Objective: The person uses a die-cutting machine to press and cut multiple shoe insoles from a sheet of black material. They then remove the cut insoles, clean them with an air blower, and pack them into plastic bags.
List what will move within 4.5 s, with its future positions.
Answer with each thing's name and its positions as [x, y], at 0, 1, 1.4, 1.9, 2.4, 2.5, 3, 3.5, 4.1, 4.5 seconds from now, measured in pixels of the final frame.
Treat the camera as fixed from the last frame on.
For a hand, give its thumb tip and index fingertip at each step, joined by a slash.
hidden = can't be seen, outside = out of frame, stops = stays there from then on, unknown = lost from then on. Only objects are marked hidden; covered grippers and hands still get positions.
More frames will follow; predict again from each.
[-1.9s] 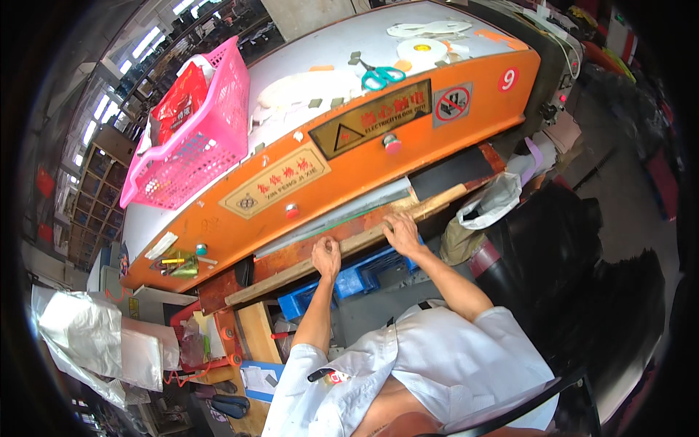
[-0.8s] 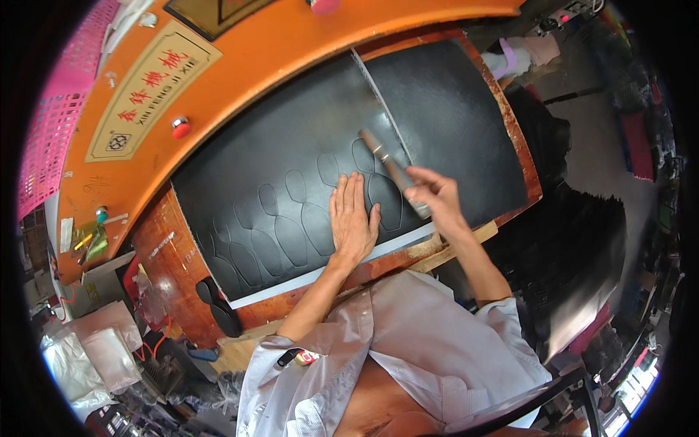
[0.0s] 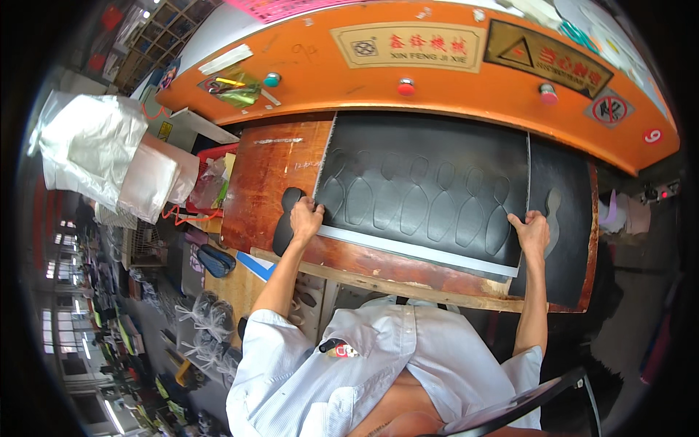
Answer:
grey insole-shaped cutting die: [553, 219] [553, 219] [556, 211] [400, 161] [354, 139] [355, 140] [360, 126] stops
large black material sheet: [421, 186] [417, 199] [415, 195] [394, 170] stops
wooden sliding press table with cutting pad: [404, 208] [404, 208] [404, 208] [404, 208] [404, 208] [404, 208] [387, 177] [386, 151] [352, 148] [328, 160]
left hand: [320, 206]/[311, 202] [311, 230]/[311, 234] [312, 236]/[314, 244] [319, 239]/[321, 247] [325, 247]/[327, 248] [325, 248]/[327, 247] [339, 202]/[338, 207] [346, 148]/[346, 150] [351, 148]/[352, 154] [327, 168]/[324, 155]
right hand: [511, 217]/[529, 216] [529, 246]/[531, 259] [547, 230]/[565, 219] [393, 181]/[415, 163] [341, 154]/[360, 135] [341, 154]/[361, 135] [515, 127]/[518, 128] [556, 152]/[559, 160] [548, 176]/[552, 184] [452, 175]/[474, 167]

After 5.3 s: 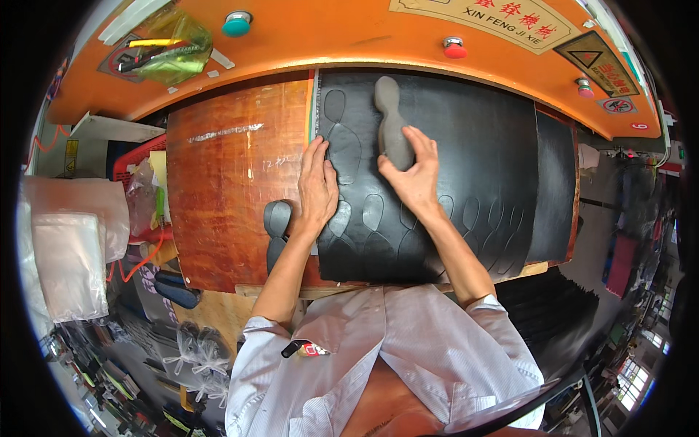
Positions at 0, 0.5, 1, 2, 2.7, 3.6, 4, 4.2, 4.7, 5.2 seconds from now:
grey insole-shaped cutting die: [391, 122] [400, 99] [400, 99] [400, 99] [413, 120] [410, 100] stops
wooden sliding press table with cutting pad: [393, 180] [405, 167] [414, 131] [415, 149] [400, 176] [391, 144] [393, 122] [389, 123] [389, 113] [386, 157]
left hand: [326, 162]/[325, 142] [320, 234]/[312, 222] [309, 160]/[309, 161] [308, 186]/[303, 179] [358, 152]/[353, 127] [312, 197]/[308, 191] [308, 135]/[306, 142] [306, 129]/[306, 136] [309, 139]/[308, 140] [374, 146]/[370, 119]
right hand: [382, 160]/[405, 130] [439, 123]/[449, 115] [558, 96]/[554, 97] [526, 186]/[525, 188] [404, 144]/[411, 128] [536, 101]/[533, 103] [561, 116]/[560, 116] [537, 144]/[536, 147] [530, 153]/[524, 159] [437, 158]/[466, 134]

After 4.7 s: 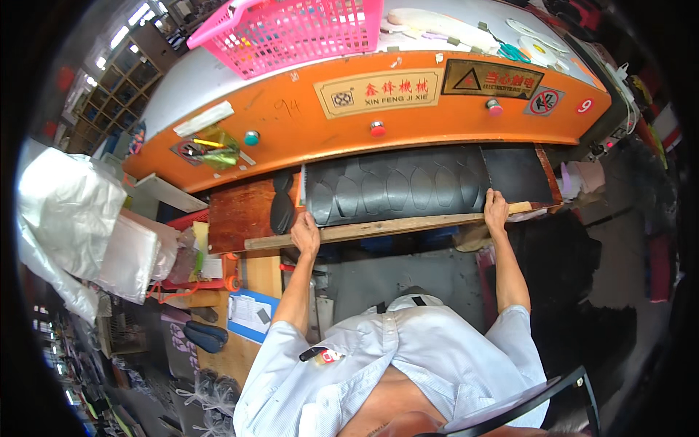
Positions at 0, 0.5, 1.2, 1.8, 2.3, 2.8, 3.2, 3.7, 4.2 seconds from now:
grey insole-shaped cutting die: [372, 175] [372, 175] [502, 207] [525, 227] stops
wooden sliding press table with cutting pad: [384, 197] [391, 236] stops
bunch of seven black insoles: hidden hidden hidden [474, 260] [480, 260] [453, 263] [441, 243] [425, 271] [403, 210]
left hand: [308, 214]/[309, 216] [348, 211]/[343, 193] [361, 210]/[355, 191] [448, 258]/[461, 234] [476, 255]/[486, 241] [436, 257]/[468, 250] [451, 244]/[459, 237] [417, 270]/[439, 253] [411, 217]/[415, 212]
right hand: [490, 190]/[490, 198] [398, 213]/[417, 189] [492, 224]/[505, 214] [484, 274]/[483, 277] [487, 269]/[481, 272] [460, 282]/[458, 283] [463, 276]/[457, 280] [431, 282]/[428, 283] [437, 279]/[431, 282]

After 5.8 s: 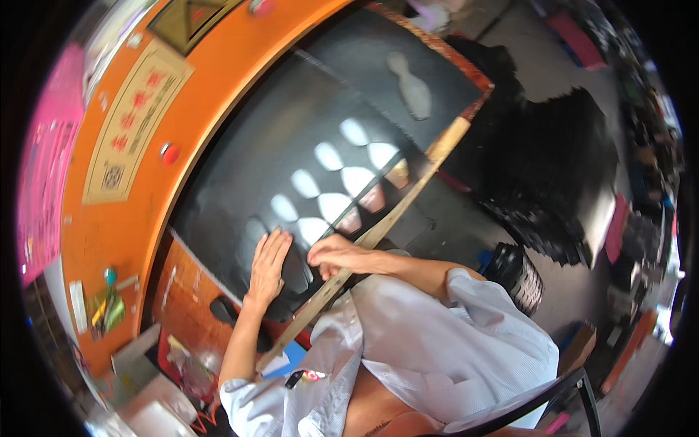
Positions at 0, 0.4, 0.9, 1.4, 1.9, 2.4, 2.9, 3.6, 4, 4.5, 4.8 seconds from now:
large black material sheet: [295, 180] [295, 180] [295, 180] [295, 180] [295, 180] [295, 180] [295, 180] [295, 180] [295, 180] [286, 192] [285, 194]
stack of black insoles: [232, 318] [232, 318] [232, 318] [232, 318] [232, 318] [232, 318] [232, 318] [240, 327] [237, 326] [239, 332] [239, 332]
bunch of seven black insoles: [291, 265] [188, 287] [280, 283] [246, 301] [244, 303] [203, 314] [230, 315] [229, 331] [231, 328] [237, 333] [237, 333]
left hand: [282, 266]/[292, 237] [198, 276]/[193, 250] [276, 279]/[276, 253] [256, 302]/[254, 279] [251, 296]/[248, 276] [238, 296]/[221, 282] [266, 296]/[266, 293] [234, 319]/[233, 311] [238, 327]/[225, 324] [271, 309]/[274, 306] [259, 305]/[271, 309]
right hand: [311, 259]/[310, 263] [318, 277]/[320, 269] [301, 270]/[300, 274] [286, 302]/[284, 302] [288, 291]/[288, 295] [223, 328]/[186, 277] [230, 321]/[211, 299] [265, 341]/[246, 346] [285, 262]/[278, 256] [413, 125]/[426, 128] [404, 121]/[419, 134]

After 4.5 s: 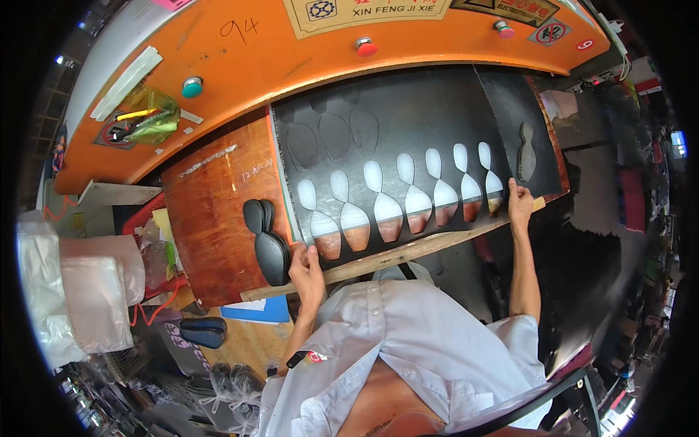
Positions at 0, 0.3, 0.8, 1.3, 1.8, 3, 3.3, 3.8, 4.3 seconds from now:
large black material sheet: [391, 158] [397, 159] [403, 180] [414, 173] stops
bunch of three black insoles: [363, 123] [363, 123] [363, 123] [363, 123] [363, 123] [355, 218] [338, 205] [322, 224] [263, 229]
left hand: [310, 247]/[308, 246] [301, 236]/[307, 246] [308, 268]/[308, 267] [315, 246]/[300, 234] [390, 229]/[379, 205] [371, 235]/[350, 211] [341, 222]/[331, 208] [336, 245]/[316, 222] [253, 248]/[261, 229]
right hand: [511, 180]/[514, 188] [510, 173]/[511, 189] [505, 217]/[503, 217] [413, 234]/[403, 235] [422, 245]/[411, 242] [383, 231]/[382, 245] [381, 238]/[374, 247] [345, 238]/[348, 251] [348, 255]/[345, 256]

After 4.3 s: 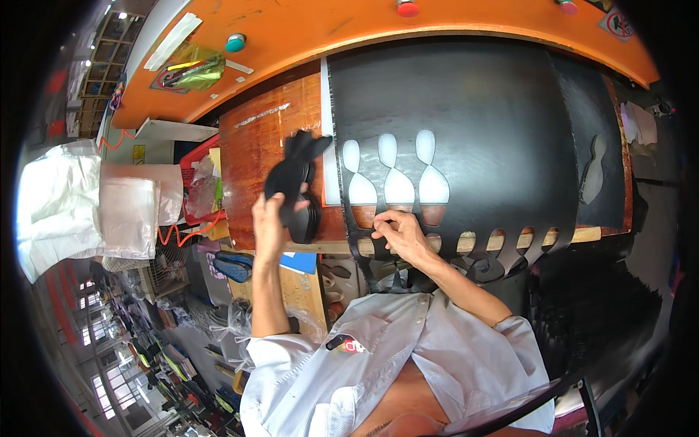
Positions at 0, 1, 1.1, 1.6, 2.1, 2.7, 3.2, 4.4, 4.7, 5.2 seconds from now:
large black material sheet: [453, 147] [482, 149] [471, 150] [516, 170] [645, 355] [631, 262] hidden hidden hidden hidden
left hand: [276, 194]/[291, 178] [327, 154]/[330, 163] [328, 121]/[330, 138] [357, 117]/[350, 132] [660, 286]/[651, 285] [514, 284]/[513, 273] [400, 294]/[405, 296] [427, 324]/[413, 330] [424, 322]/[411, 329] [402, 317]/[396, 311]
right hand: [376, 224]/[375, 224] [564, 185]/[573, 188] [553, 155]/[560, 163] [585, 201]/[581, 213] [602, 418]/[593, 422] [597, 286]/[601, 285] [581, 168]/[596, 165] [355, 273]/[355, 265] [364, 267]/[366, 262] [380, 308]/[381, 307]

